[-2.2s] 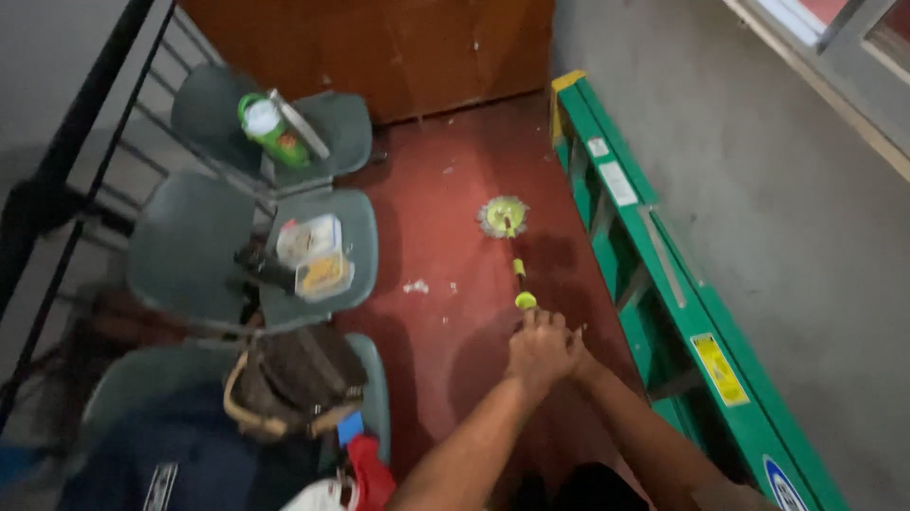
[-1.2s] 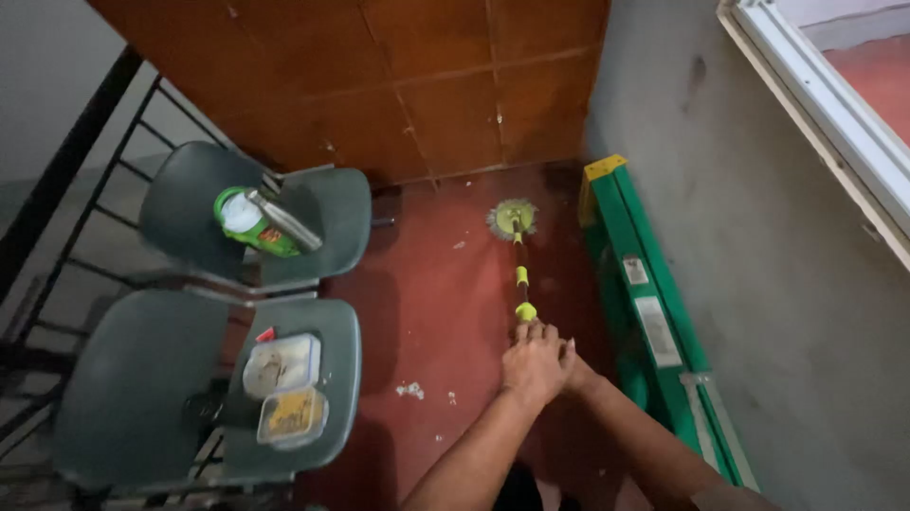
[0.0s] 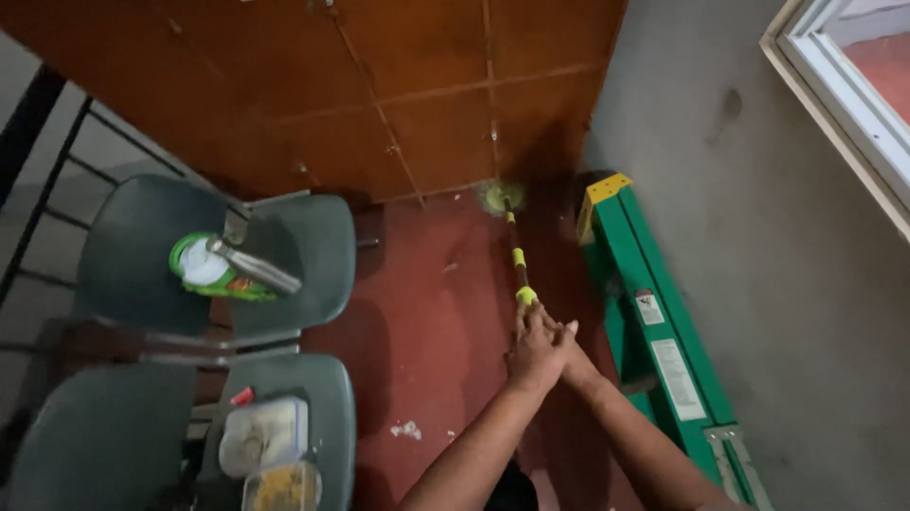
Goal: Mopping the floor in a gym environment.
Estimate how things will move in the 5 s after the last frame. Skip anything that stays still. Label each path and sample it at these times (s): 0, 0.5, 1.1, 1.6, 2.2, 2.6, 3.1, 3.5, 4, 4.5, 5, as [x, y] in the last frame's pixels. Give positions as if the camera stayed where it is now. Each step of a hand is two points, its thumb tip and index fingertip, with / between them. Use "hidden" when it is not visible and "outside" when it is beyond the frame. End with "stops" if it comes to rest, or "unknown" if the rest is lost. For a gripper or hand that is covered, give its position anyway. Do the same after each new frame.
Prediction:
spin mop with lime-green round head: [518, 255] [564, 365] outside outside outside outside hidden hidden hidden hidden hidden
left hand: [572, 325]/[534, 300] [654, 469]/[605, 426] outside outside outside outside unknown
right hand: [529, 345]/[522, 317] [575, 449]/[561, 423] outside outside outside outside unknown

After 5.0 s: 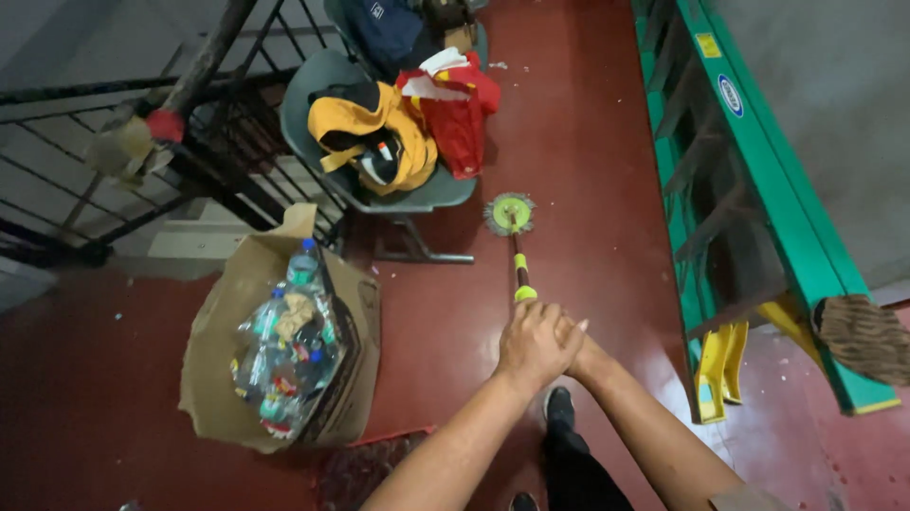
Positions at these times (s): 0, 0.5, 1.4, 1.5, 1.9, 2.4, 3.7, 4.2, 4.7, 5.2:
spin mop with lime-green round head: [519, 260] [535, 151] [531, 2] outside outside outside outside outside outside outside
left hand: [582, 324]/[560, 316] [584, 179]/[567, 183] [562, 1]/[552, 7] outside/[551, 1] outside outside outside outside outside outside
right hand: [528, 344]/[522, 329] [541, 226]/[536, 209] [528, 79]/[524, 72] [527, 70]/[526, 63] [537, 25]/[537, 15] outside outside outside outside outside

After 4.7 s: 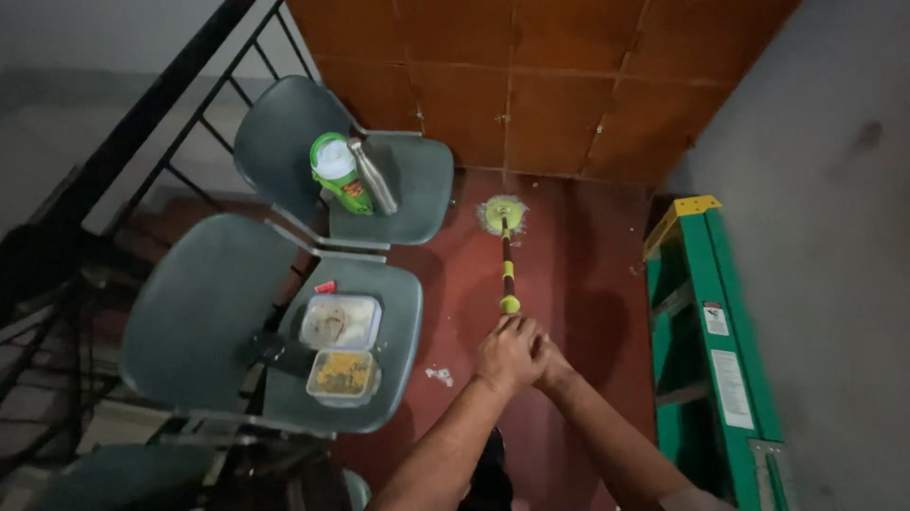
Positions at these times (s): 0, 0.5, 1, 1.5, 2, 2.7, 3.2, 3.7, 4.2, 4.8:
spin mop with lime-green round head: [508, 265] [547, 371] [538, 491] outside outside outside outside outside outside [567, 411]
left hand: [545, 342]/[533, 335] [600, 485]/[583, 467] outside outside outside outside outside outside outside outside
right hand: [510, 366]/[510, 363] [545, 468]/[543, 448] outside outside outside outside outside outside outside [557, 472]/[554, 452]

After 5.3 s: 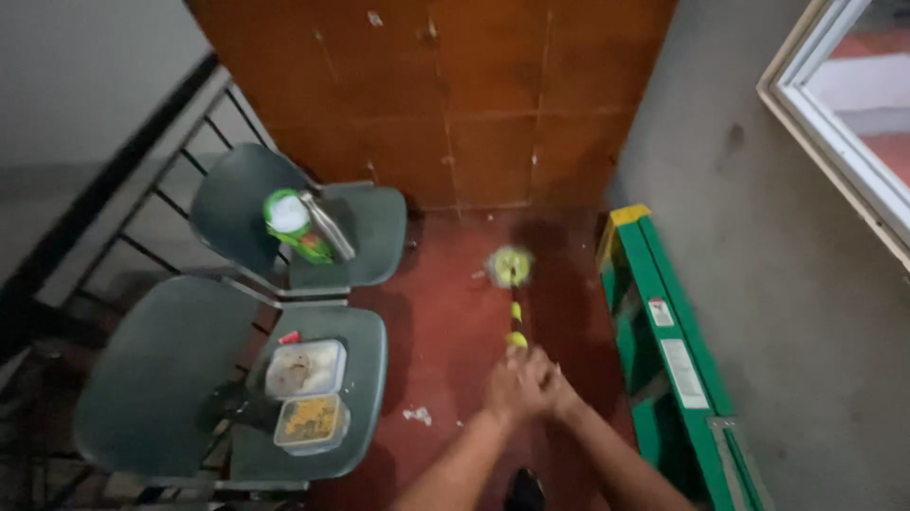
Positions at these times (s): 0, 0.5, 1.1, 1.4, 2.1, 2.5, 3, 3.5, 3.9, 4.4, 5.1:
spin mop with lime-green round head: [516, 307] [512, 254] [518, 209] [522, 233] [562, 330] [546, 441] outside outside outside outside outside
left hand: [560, 374]/[545, 368] [548, 299]/[536, 296] [550, 258]/[541, 256] [553, 280]/[545, 278] [617, 421]/[603, 411] outside outside outside outside outside unknown
right hand: [525, 388]/[516, 367] [527, 354]/[521, 343] [524, 298]/[521, 280] [527, 327]/[522, 309] [560, 430]/[551, 406] outside outside outside outside outside outside

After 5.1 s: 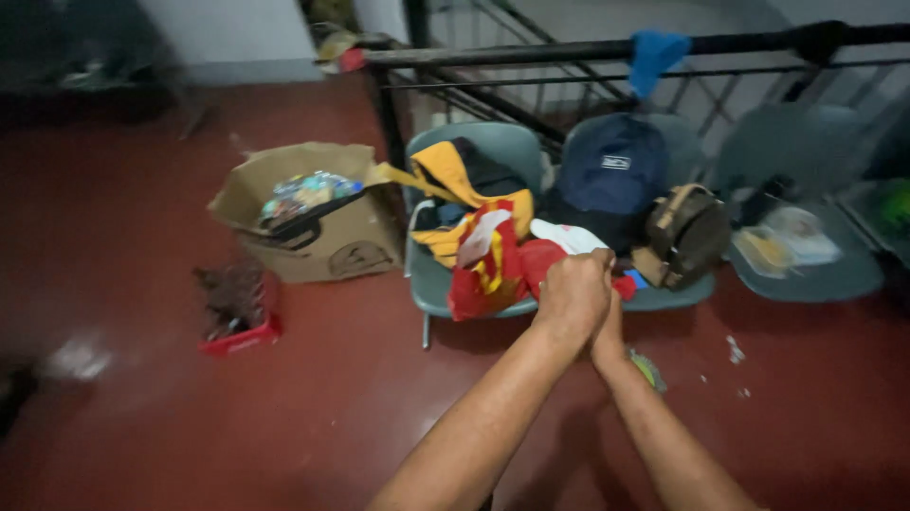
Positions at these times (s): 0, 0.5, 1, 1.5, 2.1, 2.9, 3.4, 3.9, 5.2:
spin mop with lime-green round head: [640, 368] [556, 398] [430, 407] [440, 429] [556, 473] [716, 483] [839, 494] outside outside
left hand: [604, 266]/[608, 260] [529, 268]/[529, 263] [381, 289]/[382, 280] [314, 346]/[312, 349] [473, 510]/[457, 501] [816, 478]/[804, 482] outside outside outside
right hand: [581, 281]/[575, 285] [498, 288]/[491, 289] [387, 281]/[370, 295] [316, 352]/[305, 359] outside [691, 507]/[680, 502] outside/[780, 503] outside outside

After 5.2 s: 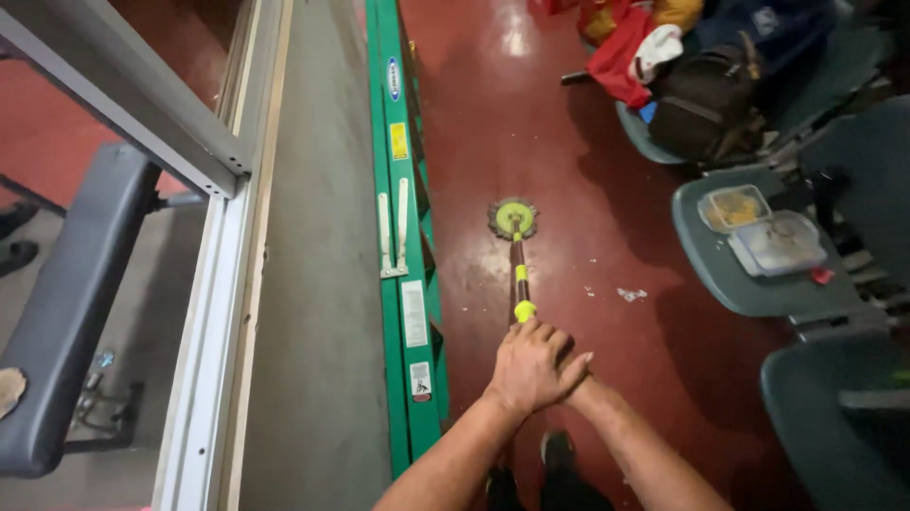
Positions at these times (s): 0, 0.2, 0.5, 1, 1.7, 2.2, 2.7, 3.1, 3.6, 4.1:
spin mop with lime-green round head: [520, 270] [522, 297] [543, 345] [550, 369] [500, 357] [503, 318] [503, 345] [499, 304] [499, 351] [482, 284]
left hand: [589, 357]/[564, 347] [597, 399]/[571, 389] [637, 485]/[607, 470] outside/[618, 501] [565, 435]/[543, 429] [552, 411]/[529, 386] [578, 472]/[551, 444] [546, 389]/[533, 381] [571, 444]/[546, 432] [525, 329]/[512, 320]
right hand: [520, 361]/[512, 344] [524, 388]/[517, 367] [544, 445]/[538, 422] [543, 465]/[535, 436] [504, 426]/[499, 410] [503, 380]/[500, 360] [506, 394]/[512, 366] [499, 369]/[495, 350] [502, 388]/[495, 372] [485, 337]/[478, 322]

